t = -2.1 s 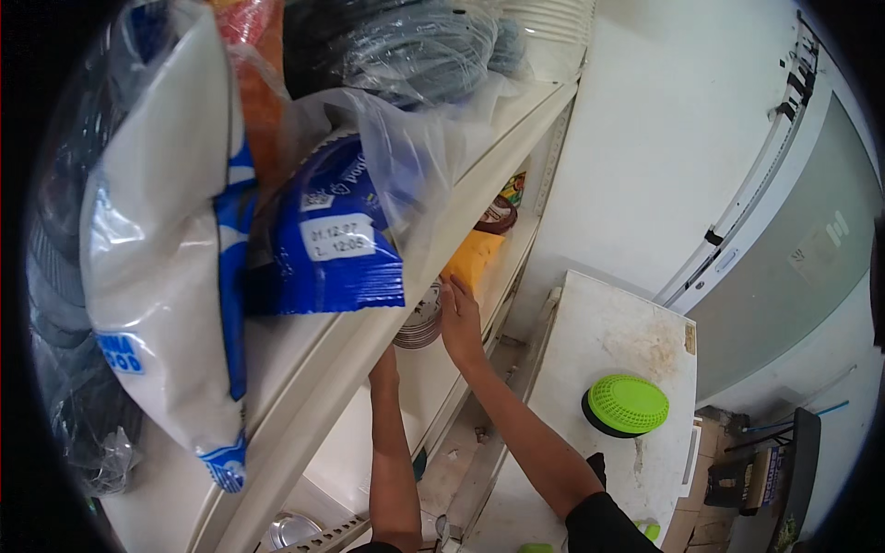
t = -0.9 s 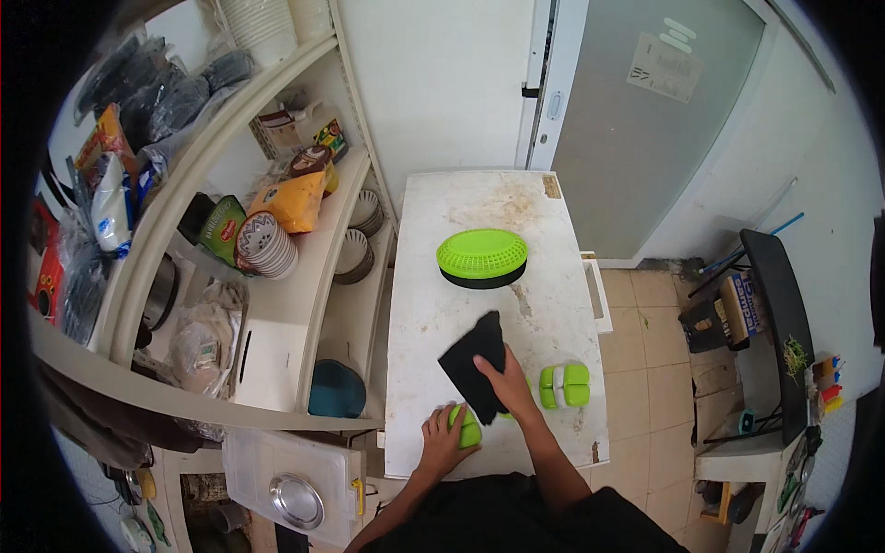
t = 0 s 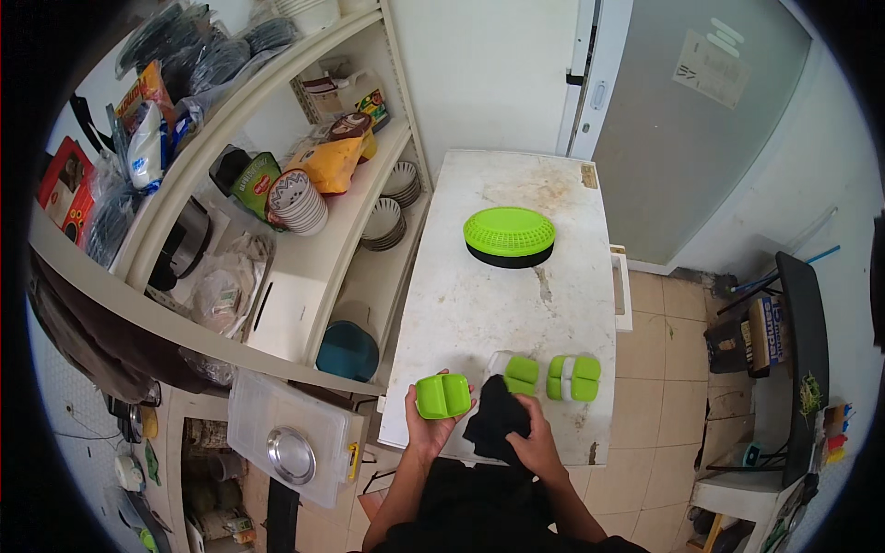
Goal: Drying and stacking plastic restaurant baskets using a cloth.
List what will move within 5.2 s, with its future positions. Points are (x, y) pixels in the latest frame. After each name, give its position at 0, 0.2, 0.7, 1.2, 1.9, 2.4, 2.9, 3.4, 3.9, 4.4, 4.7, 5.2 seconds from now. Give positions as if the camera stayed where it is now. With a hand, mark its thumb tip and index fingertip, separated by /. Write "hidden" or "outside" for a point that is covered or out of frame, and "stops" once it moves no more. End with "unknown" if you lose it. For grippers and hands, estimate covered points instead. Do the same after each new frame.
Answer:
black cloth: (495, 419) (476, 416) (503, 392) (553, 254) (527, 292) (523, 357) (490, 359) (452, 384) (486, 352) (398, 352) (401, 303) (405, 317)
small green divided container: (442, 395) (447, 402) (460, 402) (456, 404) (456, 404) (456, 404) (456, 404) (456, 404) (456, 404) (456, 404) (456, 404) hidden
green oval plastic basket: (509, 229) (509, 229) (509, 229) (509, 229) (465, 291) (477, 282) (446, 329) (413, 377) (388, 364) (368, 335) (407, 377) (419, 399)
stack of green and black oval baskets: (509, 243) (509, 243) (509, 243) (509, 243) (466, 304) (485, 307) (471, 300) stops
left hand: (409, 383)/(450, 373) (426, 385)/(454, 387) (447, 391)/(451, 385) (462, 256)/(455, 243) (445, 308)/(423, 284) (473, 320)/(465, 264) unknown
right hand: (506, 433)/(515, 395) (492, 431)/(497, 397) (522, 410)/(539, 376) (574, 257)/(563, 255) (551, 300)/(543, 294) (536, 366)/(543, 346) (551, 365)/(523, 346) (488, 374)/(463, 364) (482, 375)/(503, 349) (413, 396)/(409, 349) (413, 340)/(419, 299) (396, 365)/(396, 316)

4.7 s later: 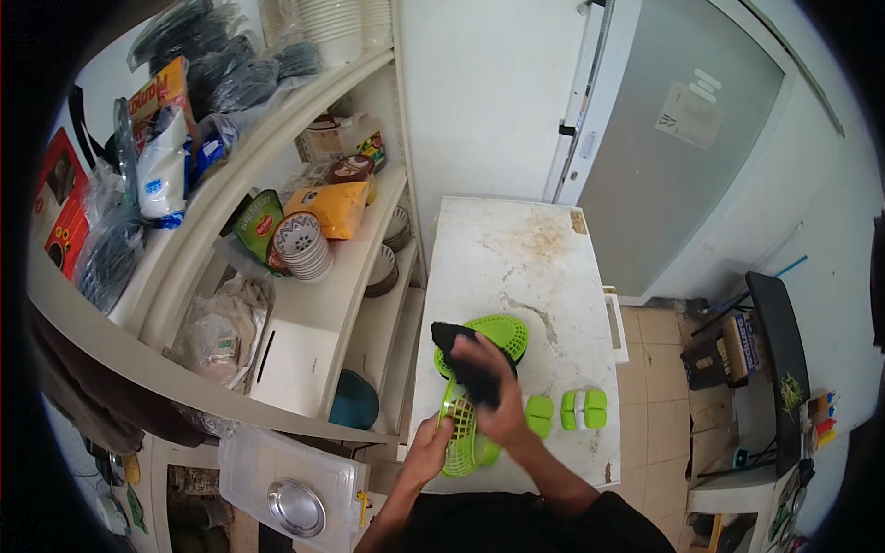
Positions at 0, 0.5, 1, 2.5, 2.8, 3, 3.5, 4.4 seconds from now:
black cloth: (470, 362) (476, 378) (499, 409) (444, 388) (442, 393) (410, 373) (382, 365) (400, 380)
green oval plastic basket: (459, 429) (464, 447) (484, 398) (306, 311) (302, 307) (303, 310) (309, 311) (311, 312)
left hand: (445, 418)/(457, 407) (440, 412)/(460, 405) (460, 414)/(458, 389) (295, 325)/(297, 321) (296, 325)/(280, 324) (292, 338)/(276, 333) (303, 332)/(289, 326) (312, 336)/(292, 336)
right hand: (460, 393)/(463, 354) (444, 419)/(446, 372) (474, 412)/(486, 385) (444, 379)/(445, 373) (442, 383)/(443, 380) (413, 365)/(416, 361) (378, 356)/(383, 351) (399, 369)/(401, 366)

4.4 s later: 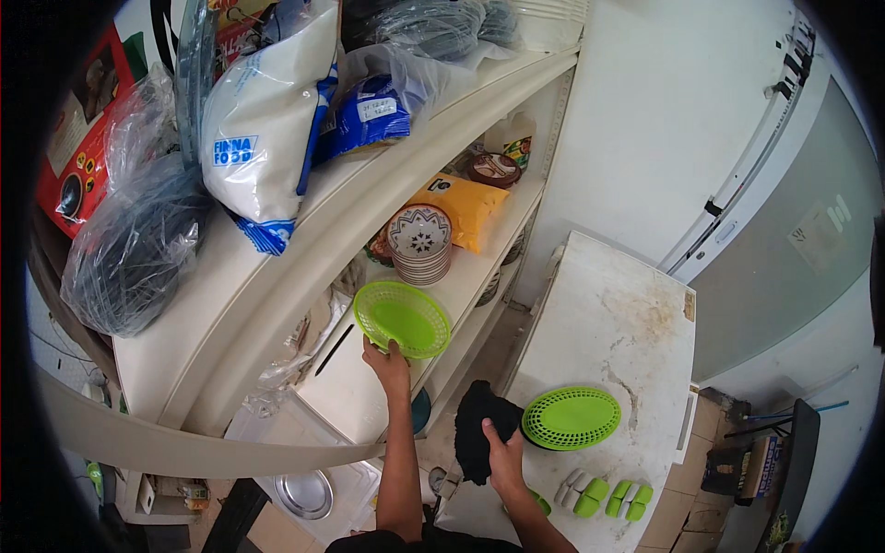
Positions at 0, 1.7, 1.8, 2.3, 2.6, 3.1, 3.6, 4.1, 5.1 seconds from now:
black cloth: (483, 429) (588, 467) (615, 445) (562, 451) (600, 420) (569, 446) (623, 412) (532, 490) (506, 494)
green oval plastic basket: (571, 416) (550, 416) (543, 429) (526, 411) (544, 468) (520, 425) (540, 463) (559, 459) (443, 380)
left hand: (393, 341)/(368, 331) (515, 443)/(525, 418) (512, 455)/(523, 431) (501, 458)/(517, 444) (522, 494)/(531, 485) (478, 434)/(506, 420) (480, 458)/(507, 446) (531, 507)/(530, 426) (401, 408)/(428, 377)
right hand: (487, 419)/(487, 412) (590, 473)/(596, 462) (585, 467)/(607, 444) (528, 488)/(549, 450) (563, 462)/(586, 426) (563, 459)/(565, 440) (616, 430)/(614, 416) (517, 501)/(534, 473) (502, 468)/(505, 449)

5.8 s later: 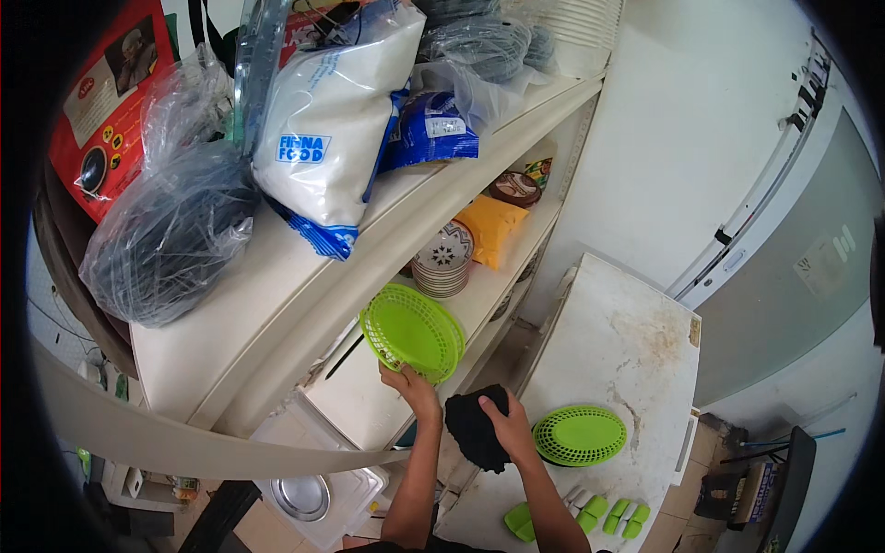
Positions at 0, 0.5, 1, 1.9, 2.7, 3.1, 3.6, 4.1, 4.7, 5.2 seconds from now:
black cloth: (477, 427) (488, 449) (553, 482) (547, 485) (547, 481) (565, 482) (579, 474) (586, 465) (593, 457) (592, 465)
left hand: (403, 363)/(384, 354) (415, 361)/(390, 361) (456, 378)/(447, 368) (443, 373)/(439, 368) (477, 422)/(475, 419) (528, 420)/(526, 403) (554, 423)/(551, 412) (553, 442)/(561, 441) (558, 412)/(558, 399) (567, 454)/(573, 402)
right hand: (483, 398)/(487, 395) (498, 425)/(499, 420) (568, 474)/(569, 463) (565, 476)/(567, 467) (567, 475)/(568, 467) (586, 477)/(584, 471) (589, 473)/(591, 466) (561, 485)/(588, 463) (576, 474)/(604, 457) (583, 470)/(594, 460)

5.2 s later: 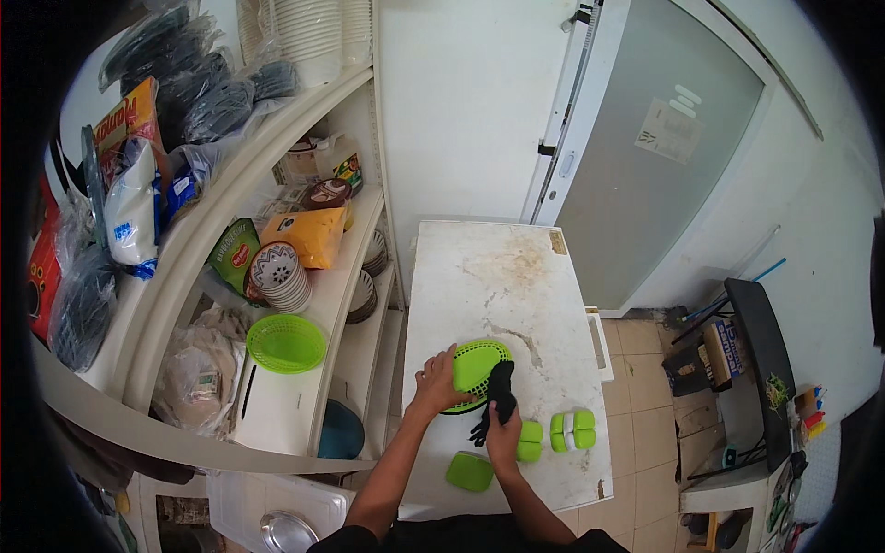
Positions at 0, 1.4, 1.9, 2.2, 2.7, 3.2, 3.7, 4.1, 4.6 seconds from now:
black cloth: (498, 397) (458, 362) (454, 386) (460, 379) (508, 363) (492, 355) (462, 380) (441, 432) (515, 362)
green oval plastic basket: (474, 372) (433, 420) (399, 389) (435, 389) (456, 404) (443, 420) (452, 462) (395, 381) (423, 380)
left hand: (474, 398)/(454, 350) (408, 439)/(422, 432) (371, 418)/(395, 399) (436, 433)/(443, 426) (422, 423)/(390, 389) (419, 444)/(424, 399) (429, 450)/(431, 421) (392, 413)/(363, 386) (388, 402)/(367, 379)
right hand: (491, 405)/(499, 392) (441, 415)/(431, 377) (447, 406)/(443, 391) (446, 412)/(445, 375) (493, 383)/(495, 365) (467, 400)/(464, 360) (432, 424)/(418, 391) (454, 448)/(450, 407) (493, 393)/(501, 357)

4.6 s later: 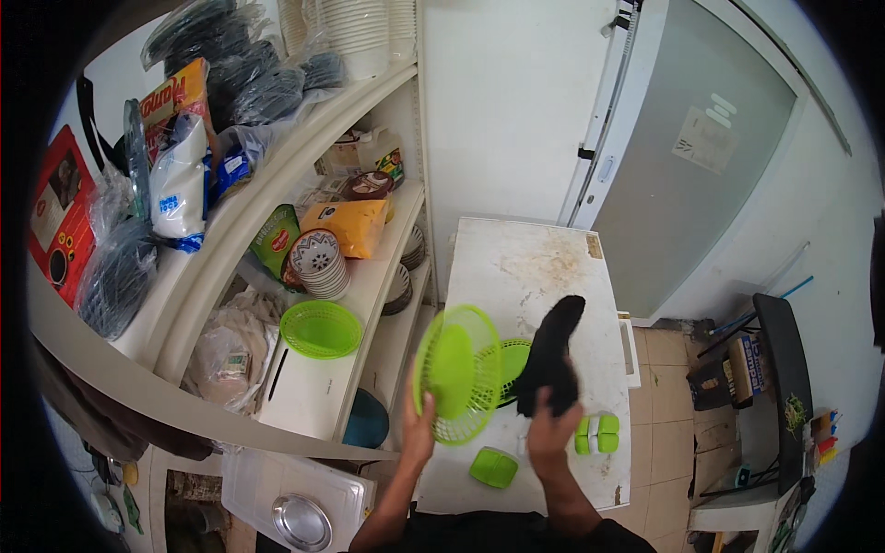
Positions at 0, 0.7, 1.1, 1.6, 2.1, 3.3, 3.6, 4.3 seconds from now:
black cloth: (549, 359) (462, 439) (444, 459) (583, 467) (586, 497) (445, 390) (450, 395) (555, 409)
green oval plastic basket: (456, 373) (448, 412) (544, 438) (544, 438) (575, 475) (320, 333) stops
green oval plastic basket: (509, 368) (509, 368) (509, 368) (509, 368) (509, 368) (509, 368) (509, 368) (491, 347)
left hand: (419, 394)/(399, 369) (369, 388)/(364, 366) (420, 417)/(426, 409) (488, 436)/(491, 432) (550, 493)/(547, 482) (319, 359)/(298, 363) (323, 360)/(300, 367) (492, 392)/(474, 358)
right hand: (525, 389)/(536, 354) (456, 462)/(439, 437) (464, 459)/(453, 436) (609, 470)/(613, 460) (612, 496)/(606, 489) (476, 373)/(457, 368) (485, 378)/(464, 374) (585, 407)/(574, 397)

